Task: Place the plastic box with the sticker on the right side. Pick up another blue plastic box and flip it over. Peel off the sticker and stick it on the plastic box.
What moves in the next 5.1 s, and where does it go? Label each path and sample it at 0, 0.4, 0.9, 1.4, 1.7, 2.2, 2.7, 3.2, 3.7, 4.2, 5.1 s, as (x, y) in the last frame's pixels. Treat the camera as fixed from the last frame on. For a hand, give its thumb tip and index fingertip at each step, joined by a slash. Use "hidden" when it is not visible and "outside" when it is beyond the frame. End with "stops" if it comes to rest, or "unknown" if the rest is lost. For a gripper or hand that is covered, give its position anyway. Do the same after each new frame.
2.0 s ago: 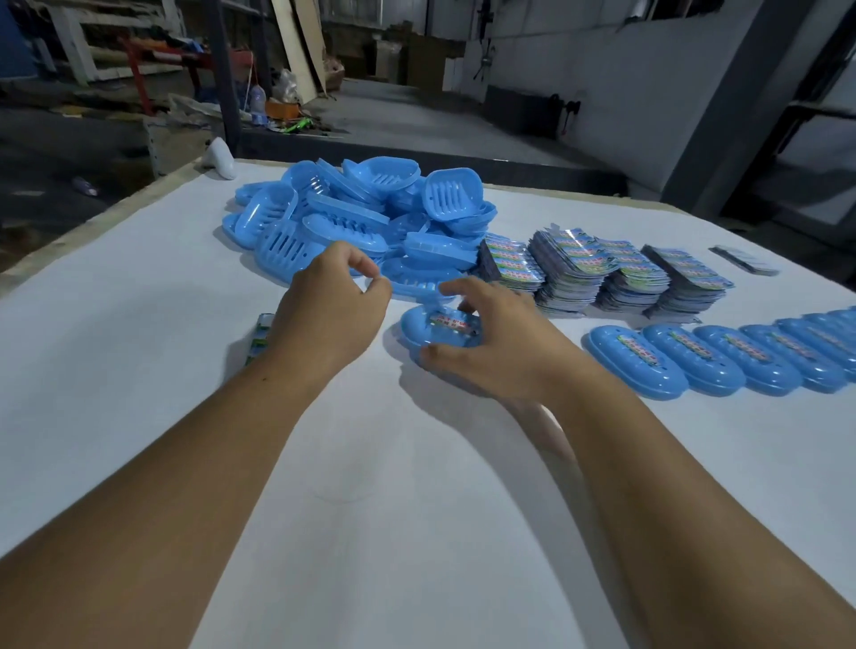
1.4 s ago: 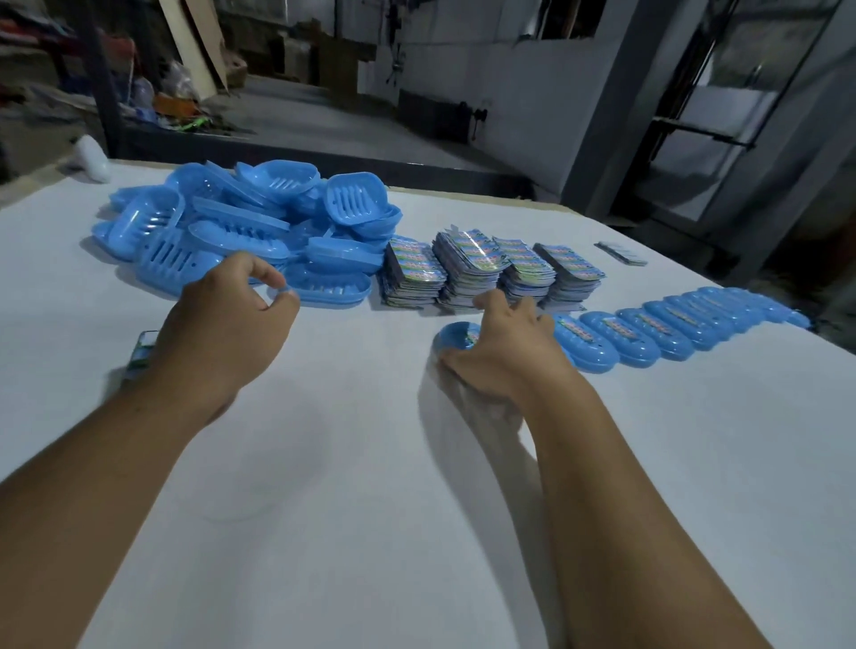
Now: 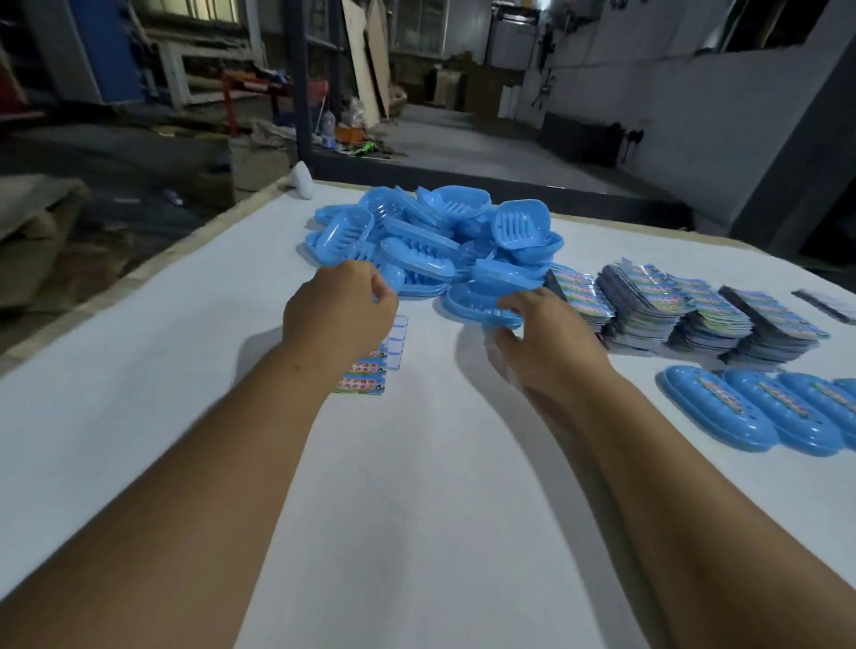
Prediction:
blue plastic soap box: (481, 304) (480, 316) (495, 355) (483, 364) (473, 367) stops
sheet of colorful stickers: (364, 371) (364, 371) (364, 371) (364, 371) (364, 371) (356, 365) (434, 327) (491, 322) (486, 331) (487, 332) (432, 318)
small colorful sticker: hidden hidden hidden hidden hidden (359, 360) (437, 317) (485, 308) (481, 316) (483, 315) (484, 302)
small colorful sticker: hidden hidden hidden hidden hidden (356, 370) (427, 339) (476, 332) (476, 343) (479, 344) (428, 325)
left hand: (383, 284)/(380, 294) (416, 311)/(420, 272) (484, 391)/(491, 317) (482, 392)/(483, 333) (461, 328)/(442, 298) (383, 348)/(342, 320) (445, 306)/(428, 278) (453, 301)/(450, 280) (464, 304)/(460, 277) (474, 304)/(465, 280) (399, 297)/(384, 283)
right hand: (497, 326)/(498, 306) (503, 318)/(497, 319) (512, 317)/(494, 334) (482, 396)/(478, 342) (482, 388)/(480, 338) (487, 333)/(491, 312) (480, 312)/(483, 307) (497, 312)/(505, 283) (487, 314)/(514, 300) (489, 309)/(484, 327) (503, 307)/(502, 314)

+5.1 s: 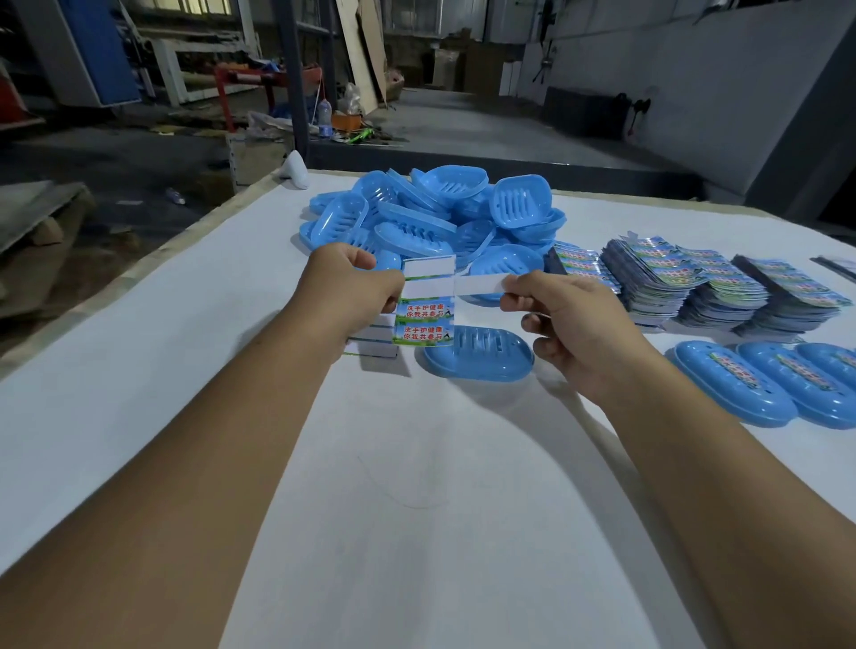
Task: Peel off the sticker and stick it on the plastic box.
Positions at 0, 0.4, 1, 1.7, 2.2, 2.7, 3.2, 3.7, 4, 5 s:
sheet of colorful stickers: (427, 302) (375, 333) (350, 325) stops
small colorful sticker: (481, 284) (501, 282) (486, 296) (474, 293) (480, 298) (480, 332) stops
small colorful sticker: (425, 310) (373, 338) hidden hidden hidden hidden hidden hidden hidden hidden
left hand: (394, 283)/(378, 269) (358, 301)/(342, 287) (488, 291)/(484, 304) (475, 282)/(471, 295) (461, 292)/(457, 308) (480, 324)/(453, 341) (467, 327)/(442, 343) (465, 329)/(442, 344) (469, 330)/(443, 345) (466, 329)/(441, 326)
right hand: (502, 288)/(501, 295) (516, 281)/(522, 292) (494, 292)/(504, 313) (477, 294)/(470, 301) (500, 293)/(502, 315) (488, 326)/(521, 348) (489, 331)/(515, 349) (488, 335)/(517, 352) stops

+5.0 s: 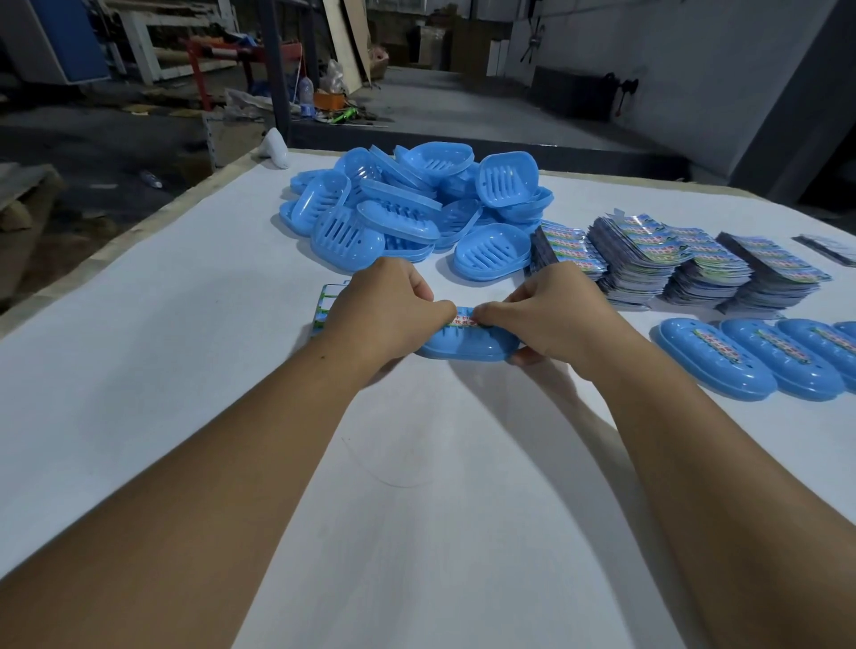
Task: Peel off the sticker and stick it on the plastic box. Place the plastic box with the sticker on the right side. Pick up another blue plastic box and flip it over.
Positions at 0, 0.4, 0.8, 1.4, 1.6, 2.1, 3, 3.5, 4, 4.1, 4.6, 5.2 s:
blue plastic soap box: (467, 335) (466, 332) (489, 319) (648, 343) (674, 340) (704, 353) stops
blue plastic soap box: (346, 241) (346, 241) (346, 241) (346, 241) (346, 241) (346, 241) (346, 241) (356, 241) (369, 239) (391, 241) (456, 304) (459, 323)
small colorful sticker: (463, 317) (466, 319) (496, 312) (653, 340) (676, 337) (686, 339) (707, 341) stops
left hand: (450, 308)/(425, 306) (441, 282)/(422, 293) (422, 254)/(406, 265) (420, 263)/(399, 256) (395, 271)/(375, 267) (436, 268)/(421, 271) (354, 262)/(336, 241) (386, 266)/(343, 249) (407, 268)/(344, 233) (430, 271)/(362, 235) (485, 313)/(441, 279) (456, 322)/(438, 282)
right hand: (473, 312)/(498, 334) (481, 290)/(498, 298) (467, 342)/(484, 285) (625, 348)/(665, 316) (653, 344)/(693, 315) (628, 304)/(646, 301) (456, 290)/(468, 262) (458, 289)/(469, 260) (456, 292)/(465, 259) (441, 300)/(455, 250) (461, 336)/(458, 290) (466, 350)/(468, 292)

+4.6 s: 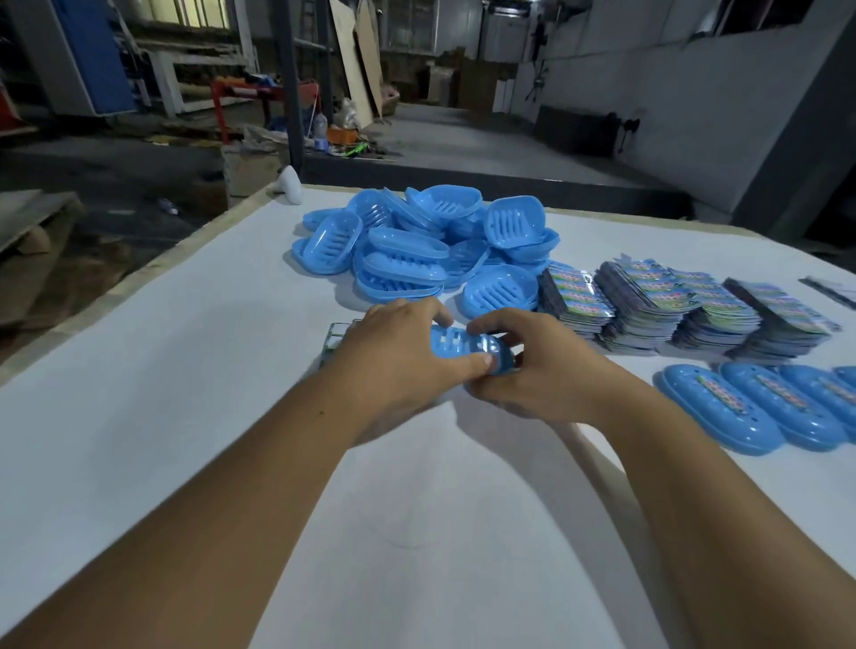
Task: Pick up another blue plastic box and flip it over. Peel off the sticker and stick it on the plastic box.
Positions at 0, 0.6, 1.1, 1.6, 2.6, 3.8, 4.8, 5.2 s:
blue plastic soap box: (465, 351) (468, 369) stops
sheet of colorful stickers: (334, 340) (334, 340) (348, 365) (374, 328) (483, 316) (416, 319) (357, 337) (336, 344)
small colorful sticker: hidden hidden hidden (380, 340) (477, 325) (467, 328) (468, 333) (475, 335)
left hand: (495, 361)/(451, 323) (465, 368)/(447, 326) (370, 358)/(329, 318) (395, 317)/(376, 276) (460, 315)/(445, 279) (382, 313)/(380, 285) (452, 322)/(434, 338) (471, 324)/(448, 338)
right hand: (470, 382)/(467, 334) (475, 397)/(477, 336) (474, 353)/(481, 309) (473, 332)/(480, 308) (475, 322)/(495, 333) (492, 325)/(498, 354) (475, 336)/(487, 358) (479, 332)/(485, 351)

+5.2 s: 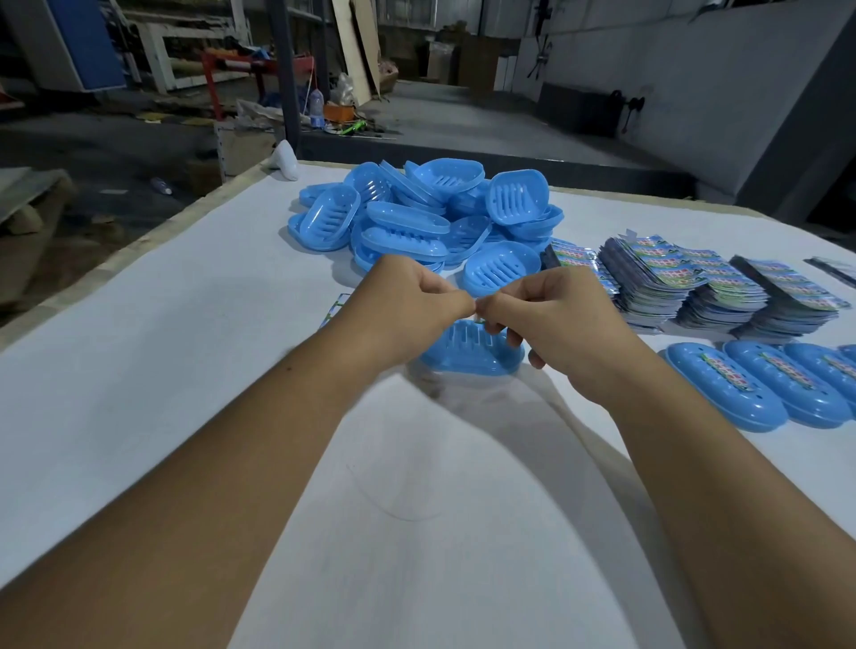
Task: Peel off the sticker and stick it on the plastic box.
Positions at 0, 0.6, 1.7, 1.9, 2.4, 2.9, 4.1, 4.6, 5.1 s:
blue plastic soap box: (467, 348) (467, 348) (469, 350) (469, 350) (471, 350) (470, 351) (471, 349) (491, 330) (630, 366)
small colorful sticker: (476, 309) (472, 290) (469, 330) (469, 331) (470, 332) (468, 332) (469, 333) (500, 325) (643, 364)
left hand: (472, 298)/(449, 313) (459, 277)/(447, 296) (464, 323)/(431, 334) (463, 325)/(433, 333) (460, 325)/(432, 335) (463, 324)/(432, 332) (456, 316)/(428, 313) (416, 279)/(401, 291) (398, 299)/(370, 303)
right hand: (480, 306)/(487, 326) (495, 286)/(499, 310) (478, 325)/(516, 344) (478, 324)/(513, 346) (478, 327)/(505, 346) (478, 327)/(504, 348) (483, 322)/(516, 349) (468, 351)/(489, 297) (612, 371)/(657, 362)

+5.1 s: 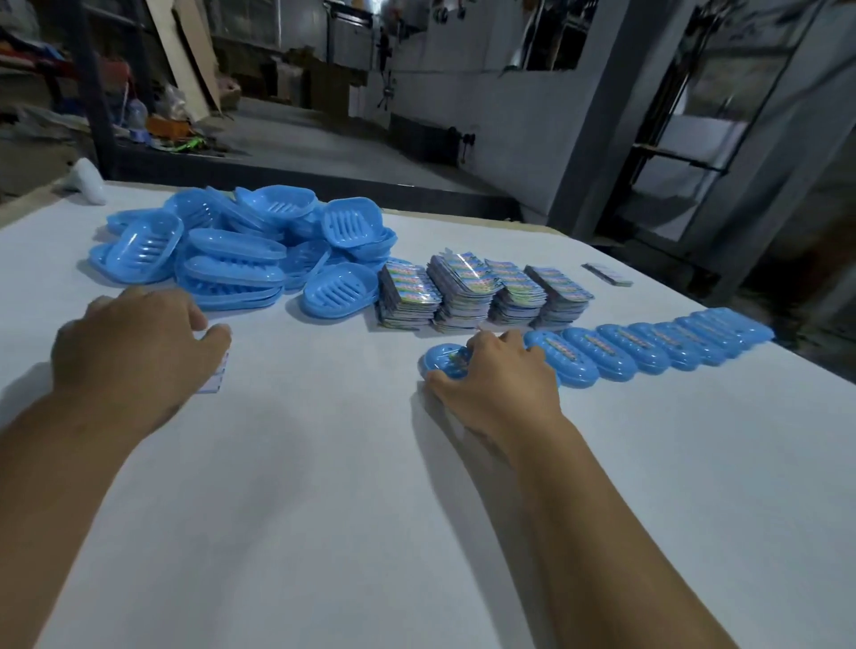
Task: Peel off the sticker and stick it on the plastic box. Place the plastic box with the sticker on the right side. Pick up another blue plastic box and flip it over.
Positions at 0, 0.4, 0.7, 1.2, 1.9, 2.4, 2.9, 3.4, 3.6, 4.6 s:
blue plastic soap box: (452, 363) (492, 357) (501, 355) (515, 366) stops
blue plastic soap box: (237, 245) (237, 245) (237, 245) (237, 245) (237, 245) (222, 256) (250, 261) (303, 359) (306, 365) (300, 372)
sheet of colorful stickers: (128, 358) (128, 358) (128, 358) (128, 358) (128, 358) (128, 358) (128, 358) (128, 358) (128, 358) (165, 361)
small colorful sticker: (459, 359) (494, 353) (503, 349) (513, 358) stops
left hand: (228, 327)/(195, 334) (214, 338)/(172, 346) (208, 327)/(183, 334) (224, 351)/(170, 330) (187, 338)/(173, 315) (205, 319)/(160, 278) (280, 300)/(225, 236) (309, 387)/(304, 323) (309, 392)/(311, 327) (181, 352)/(145, 306)
right hand: (436, 369)/(473, 356) (478, 366)/(504, 340) (476, 352)/(500, 324) (297, 335)/(312, 319) (264, 302)/(266, 273) (235, 273)/(233, 272) (266, 286)/(271, 298) (318, 383)/(314, 326) (317, 387)/(315, 325) (307, 342)/(311, 311)

